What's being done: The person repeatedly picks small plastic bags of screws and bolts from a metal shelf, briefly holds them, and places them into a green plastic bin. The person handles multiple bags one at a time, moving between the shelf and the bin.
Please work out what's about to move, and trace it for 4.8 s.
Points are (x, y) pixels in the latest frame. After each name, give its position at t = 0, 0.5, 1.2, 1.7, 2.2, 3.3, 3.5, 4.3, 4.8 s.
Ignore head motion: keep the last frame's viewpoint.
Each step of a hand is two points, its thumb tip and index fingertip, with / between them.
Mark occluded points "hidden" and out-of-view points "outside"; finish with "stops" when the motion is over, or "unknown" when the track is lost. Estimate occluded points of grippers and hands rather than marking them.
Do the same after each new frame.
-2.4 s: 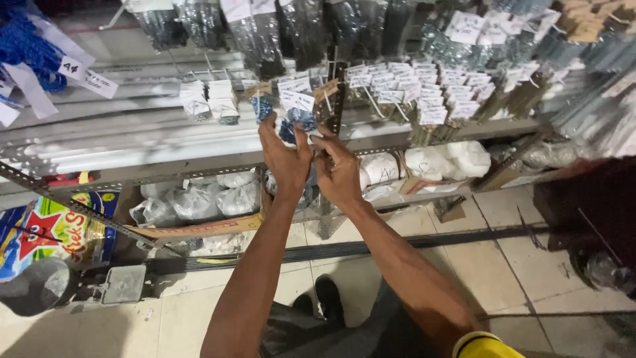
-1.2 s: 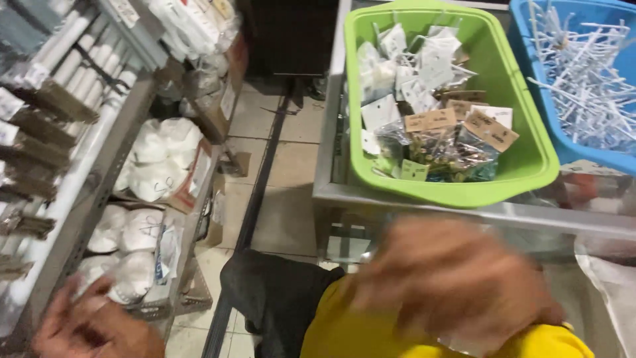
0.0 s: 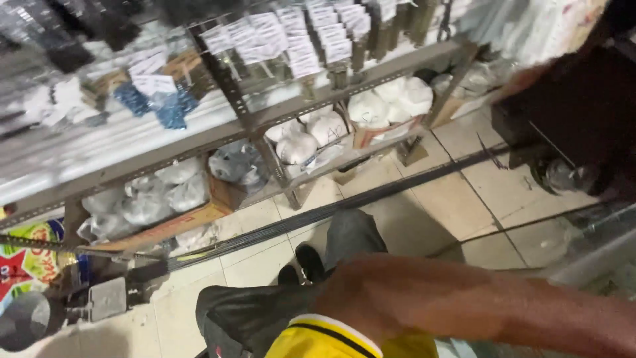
screw bag with brown label: hidden hidden (346, 286) (276, 264) (265, 258) (221, 143) (210, 109) (209, 86) (212, 73)
screw bag with brown label: hidden hidden (288, 287) (256, 291) (242, 294) (203, 294) (199, 297) (186, 294) (159, 293)

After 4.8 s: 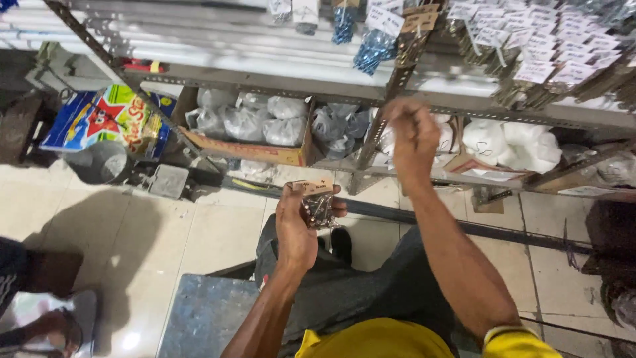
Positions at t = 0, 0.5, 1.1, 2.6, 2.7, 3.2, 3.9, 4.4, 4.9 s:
screw bag with brown label: (316, 204) (368, 157) (418, 54) (419, 39) stops
left hand: (298, 187)/(323, 180) (365, 138)/(367, 151) (405, 48)/(405, 51) (377, 22)/(374, 19) (379, 22)/(374, 19) (384, 17)/(379, 17) (388, 26)/(377, 5) (395, 75)/(398, 62) outside
right hand: (395, 108)/(389, 107) (380, 140)/(375, 142) (436, 32)/(429, 38) (418, 59)/(426, 38) (416, 57)/(422, 33) (413, 59)/(411, 40) (408, 76)/(408, 61) (505, 180)/(496, 168) outside

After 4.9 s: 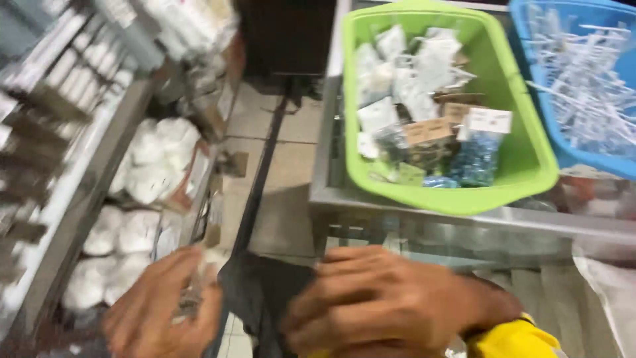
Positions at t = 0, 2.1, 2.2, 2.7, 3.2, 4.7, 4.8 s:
screw bag with brown label: (429, 147) outside outside outside outside outside outside
blue screw bag with white label: (481, 147) (289, 224) (207, 297) outside outside outside outside
left hand: (206, 263)/(201, 253) outside outside outside outside outside outside
right hand: (332, 356)/(295, 347) (254, 222)/(252, 210) (200, 288)/(193, 271) outside outside outside outside

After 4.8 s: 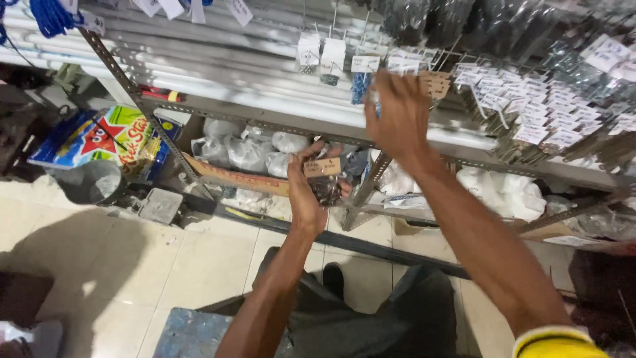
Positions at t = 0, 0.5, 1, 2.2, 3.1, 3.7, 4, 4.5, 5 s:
screw bag with brown label: (324, 180) (375, 199) (391, 178) (395, 128) (354, 109) (394, 129) (429, 144) (435, 113) (437, 107)
left hand: (294, 157)/(325, 147) (372, 175)/(375, 169) (384, 163)/(383, 181) (391, 118)/(391, 127) (345, 98)/(348, 106) (391, 114)/(392, 126) (424, 133)/(422, 141) (422, 106)/(425, 115) (424, 101)/(424, 111)
right hand: (368, 103)/(370, 97) (395, 180)/(388, 181) (413, 164)/(406, 166) (415, 120)/(410, 116) (377, 110)/(366, 103) (416, 131)/(422, 117) (440, 137)/(440, 133) (451, 113)/(459, 103) (450, 118)/(454, 97)

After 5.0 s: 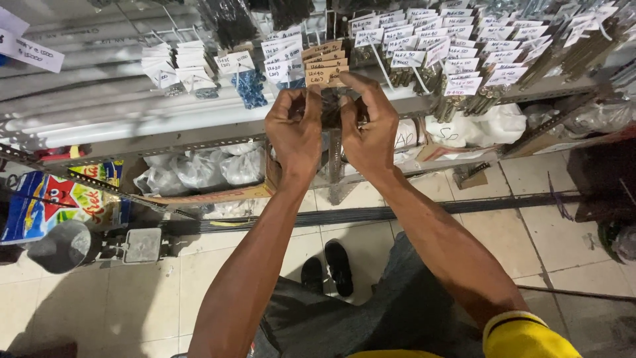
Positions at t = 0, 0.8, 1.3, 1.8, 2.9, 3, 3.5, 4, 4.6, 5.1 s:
screw bag with brown label: (328, 89) (328, 83) stops
blue screw bag with white label: (244, 80) (244, 80) (244, 80) (244, 80) (232, 127) (238, 145) (268, 125) (261, 136) (280, 213) (336, 262)
blue screw bag with white label: (285, 77) (285, 77) (285, 77) (285, 77) (285, 77) (285, 77) (283, 89) (287, 109) (295, 204) (333, 250)
left hand: (312, 86)/(318, 97) (315, 77)/(313, 104) (269, 121)/(272, 121) (262, 119)/(260, 126) (243, 127)/(242, 124) (254, 142)/(246, 132) (288, 120)/(268, 126) (287, 133)/(280, 132) (244, 198)/(284, 180) (339, 242)/(341, 234)
right hand: (349, 97)/(340, 73) (340, 106)/(331, 71) (327, 102)/(324, 64) (249, 96)/(231, 73) (247, 96)/(240, 94) (281, 89)/(257, 84) (299, 77)/(279, 57) (299, 86)/(294, 88) (305, 183)/(303, 193) (337, 223)/(335, 216)

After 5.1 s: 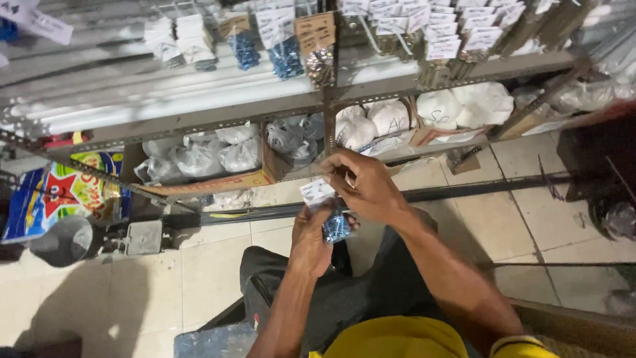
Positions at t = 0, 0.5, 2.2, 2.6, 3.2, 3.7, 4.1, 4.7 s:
screw bag with brown label: (318, 52) (318, 52) (318, 52) (318, 52) (318, 52) (303, 53) (302, 49) (266, 83)
blue screw bag with white label: (330, 218) (411, 195) outside hidden hidden hidden hidden hidden
blue screw bag with white label: (328, 211) (385, 196) outside hidden hidden hidden hidden hidden
left hand: (333, 200)/(334, 195) (396, 191)/(397, 178) outside outside (311, 111)/(299, 108) (314, 76)/(305, 82) (305, 75)/(299, 77) (273, 108)/(265, 112)
right hand: (330, 178)/(327, 172) (414, 209)/(402, 181) unknown

